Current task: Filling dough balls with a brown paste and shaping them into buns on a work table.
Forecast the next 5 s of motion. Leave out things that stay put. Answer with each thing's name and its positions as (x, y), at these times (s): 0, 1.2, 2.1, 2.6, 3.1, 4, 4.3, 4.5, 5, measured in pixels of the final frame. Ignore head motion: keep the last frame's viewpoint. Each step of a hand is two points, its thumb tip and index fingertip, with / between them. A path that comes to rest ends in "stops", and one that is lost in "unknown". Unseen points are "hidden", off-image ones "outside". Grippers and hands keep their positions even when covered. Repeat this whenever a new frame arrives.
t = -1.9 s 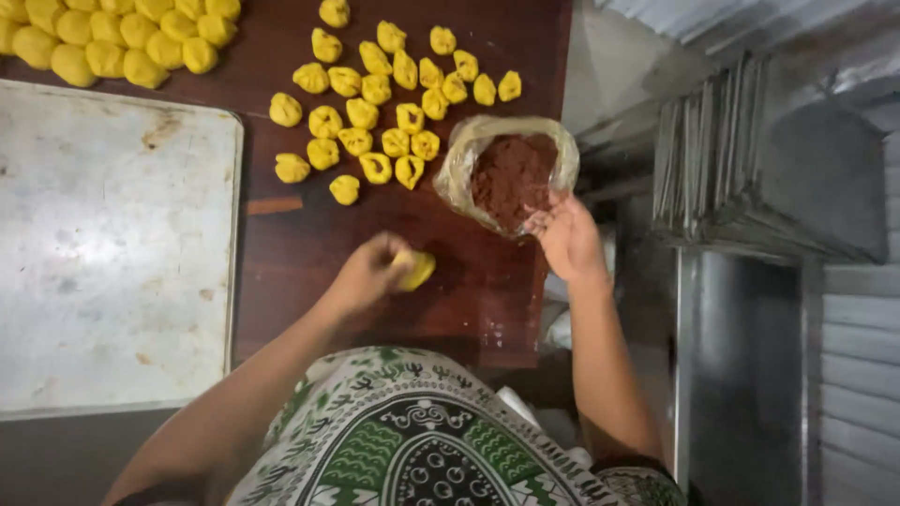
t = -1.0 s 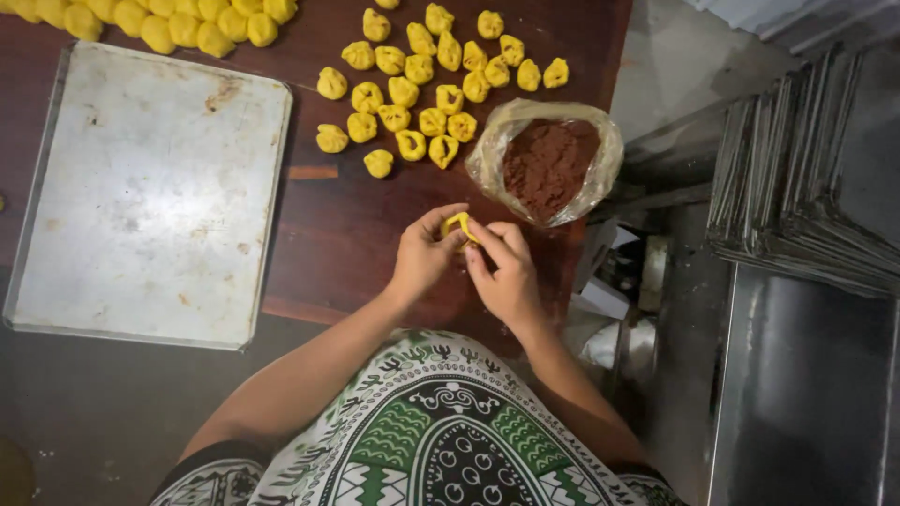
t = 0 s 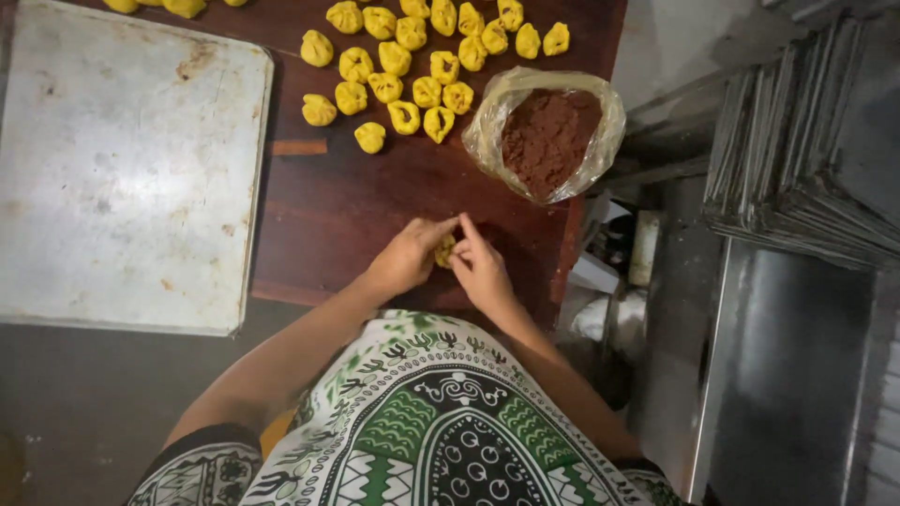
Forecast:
yellow dough ball: (446, 252) (417, 111) (428, 131) stops
yellow dough ball: hidden hidden hidden (451, 206) (465, 220) (400, 191) (377, 181) (377, 195) (402, 181)
yellow dough ball: hidden hidden hidden (461, 221) (466, 241) stops
yellow dough ball: hidden hidden hidden (474, 217) (480, 231) (490, 242) stops
yellow dough ball: hidden hidden hidden (433, 190) (463, 201) (503, 216) stops
left hand: (432, 253)/(447, 229) (428, 135)/(426, 114) outside (446, 241)/(473, 217) (452, 231)/(451, 211) (446, 160)/(451, 122) (380, 173)/(373, 144) (381, 193)/(370, 179) (408, 178)/(401, 172)
right hand: (451, 258)/(459, 220) (522, 270)/(522, 259) (508, 256)/(506, 246) (540, 235)/(537, 225) (468, 232)/(480, 194) (554, 233)/(567, 217) (544, 149)/(562, 119) (520, 139)/(537, 100) (551, 153)/(556, 145)

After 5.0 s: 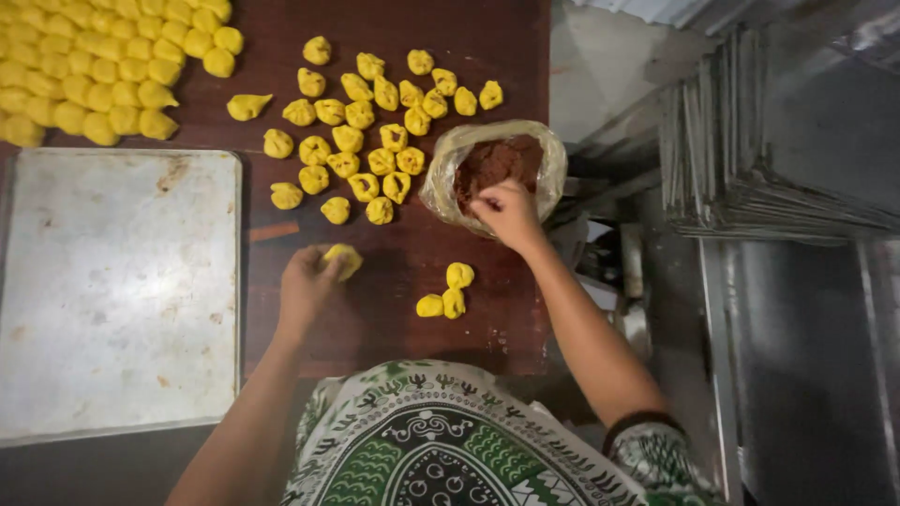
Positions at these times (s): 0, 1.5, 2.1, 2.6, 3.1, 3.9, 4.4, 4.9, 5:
yellow dough ball: (340, 260) (354, 257) (408, 264) (363, 268) (335, 295) (282, 141) (253, 61) stops
yellow dough ball: (246, 107) (246, 107) (246, 107) (246, 107) (246, 107) (246, 107) (234, 122) (272, 182) (280, 194)
left hand: (345, 257)/(339, 252) (359, 260)/(366, 242) (429, 265)/(429, 252) (390, 263)/(393, 241) (349, 295)/(349, 274) (254, 85)/(254, 71) (230, 144)/(221, 117) (357, 248)/(343, 209) (374, 247)/(363, 207)
right hand: (479, 210)/(483, 201) (464, 231)/(455, 204) (461, 300)/(448, 270) (399, 282)/(397, 254) (371, 290)/(365, 269) (467, 279)/(467, 262) (479, 276)/(477, 261) (510, 282)/(503, 267) (523, 287)/(517, 274)

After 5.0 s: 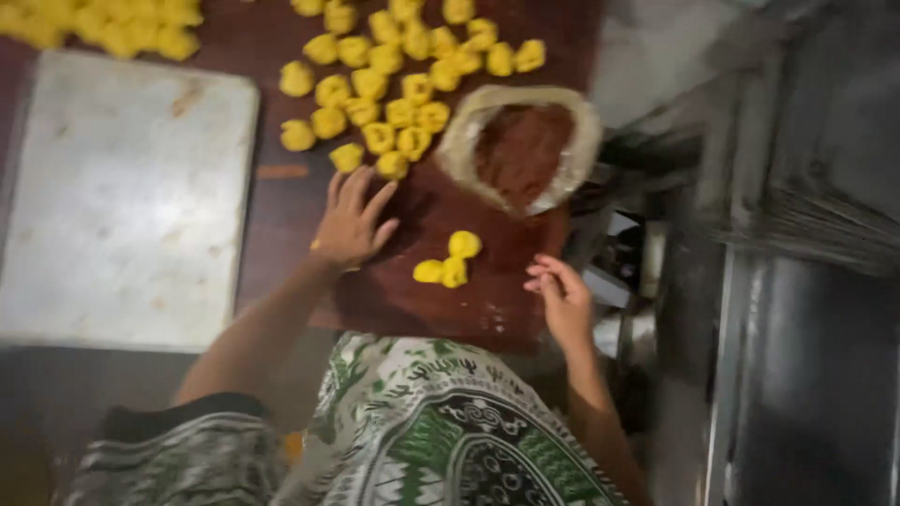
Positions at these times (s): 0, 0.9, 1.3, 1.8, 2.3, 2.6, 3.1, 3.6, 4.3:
yellow dough ball: (296, 144) (351, 250) (347, 259) (343, 275) (467, 191) (454, 174) (427, 188) (381, 232) (337, 244)
left hand: (399, 216)/(392, 174) (345, 252)/(350, 230) (347, 264)/(351, 238) (340, 269)/(339, 258) (460, 177)/(471, 173) (462, 179)/(466, 164) (437, 191)/(437, 171) (392, 242)/(384, 227) (359, 256)/(365, 237)
right hand: (548, 273)/(543, 258) (490, 154)/(504, 133) (471, 157)/(482, 133) (494, 165)/(498, 156) (488, 220)/(486, 185) (516, 197)/(517, 171) (447, 209)/(447, 179) (409, 241)/(408, 224) (401, 252)/(407, 210)

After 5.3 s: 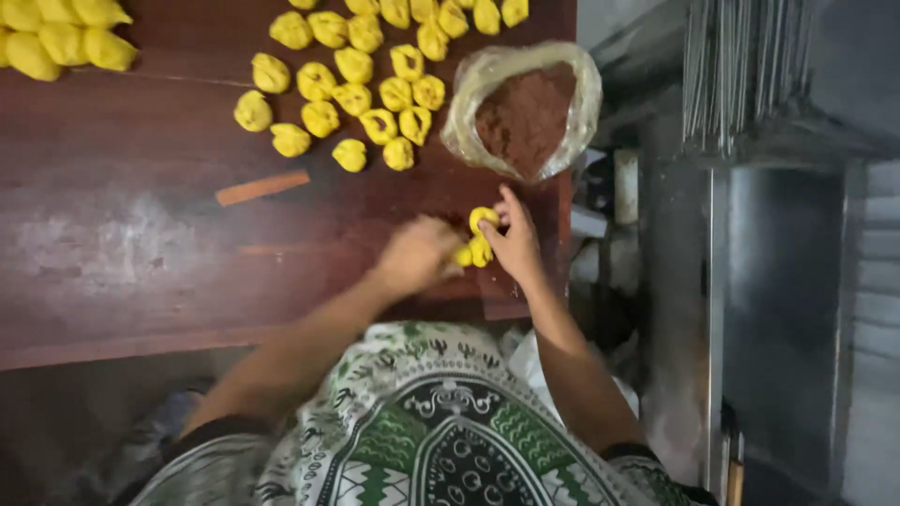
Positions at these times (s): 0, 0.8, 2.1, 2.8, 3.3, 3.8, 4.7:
yellow dough ball: (461, 256) (308, 253) (376, 253) (470, 165) (479, 186) (471, 196) (377, 249)
left hand: (449, 260)/(455, 236) (396, 217)/(386, 173) (371, 248)/(365, 236) (450, 152)/(463, 143) (478, 184)/(483, 159) (468, 199)/(472, 169) (378, 266)/(367, 238)
right hand: (486, 220)/(505, 185) (535, 217)/(539, 204) (502, 135)/(508, 129) (515, 182)/(495, 153) (501, 183)/(499, 159) (479, 227)/(481, 189) (389, 240)/(391, 190)

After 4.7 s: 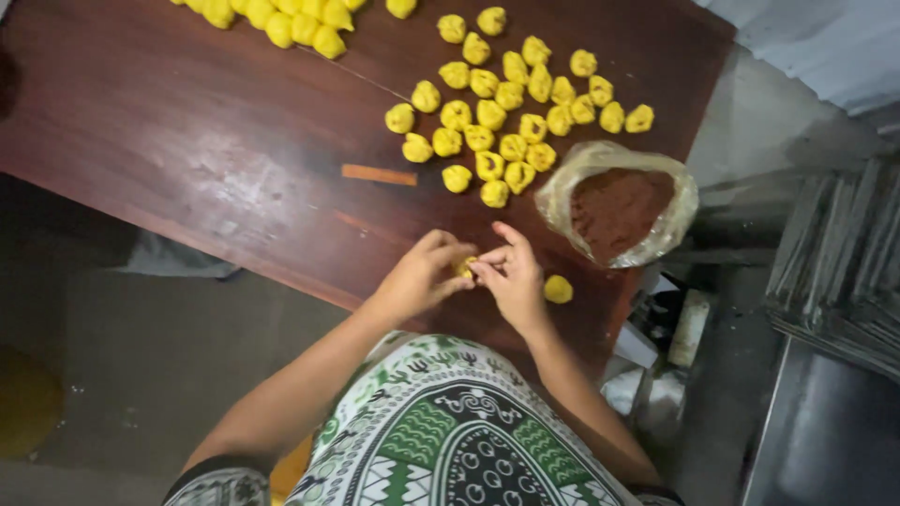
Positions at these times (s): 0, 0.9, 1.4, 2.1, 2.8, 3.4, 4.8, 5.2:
yellow dough ball: (465, 267) (445, 59) stops
yellow dough ball: (549, 299) (549, 299) (496, 275) (503, 281) (475, 276) (585, 264) (540, 271) (534, 264)
left hand: (468, 280)/(469, 253) (524, 270)/(527, 259) (472, 281)/(478, 250) (492, 241)/(495, 213) (468, 271)/(464, 262) (561, 255)/(562, 236) (514, 273)/(518, 254) (513, 263)/(515, 250)
right hand: (477, 264)/(495, 223) (590, 296)/(600, 275) (624, 304)/(627, 290) (634, 196)/(654, 175) (668, 248)/(661, 219) (604, 301)/(597, 260) (528, 279)/(540, 252) (546, 257)/(565, 220)

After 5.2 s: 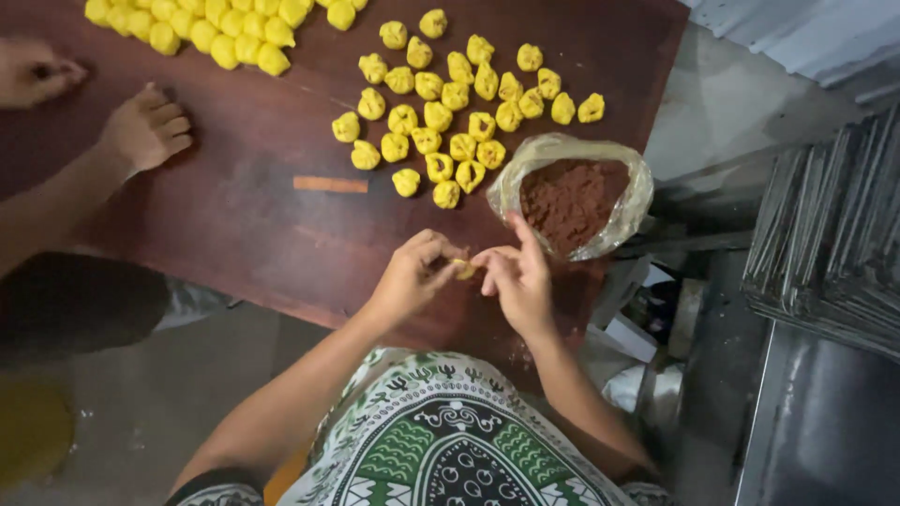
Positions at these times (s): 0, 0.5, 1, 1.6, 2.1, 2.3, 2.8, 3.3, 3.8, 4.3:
yellow dough ball: (463, 267) (526, 5) (509, 26) stops
yellow dough ball: (535, 281) (535, 281) (525, 285) (477, 286) (435, 288) (431, 281) (420, 266) (505, 237) (493, 245) (508, 261)
left hand: (460, 265)/(460, 252) (517, 16)/outside (513, 299)/(530, 286) (420, 236)/(410, 196) (476, 244)/(477, 206) (464, 237)/(470, 207) (422, 261)/(417, 246) (489, 217)/(497, 209) (493, 237)/(498, 220) (509, 262)/(521, 242)
right hand: (494, 256)/(512, 217) (594, 319)/(598, 305) (594, 295)/(594, 282) (581, 286)/(577, 272) (599, 252)/(614, 236) (584, 228)/(609, 205) (582, 224)/(595, 218) (603, 253)/(580, 241) (557, 274)/(525, 255) (524, 265)/(535, 245)

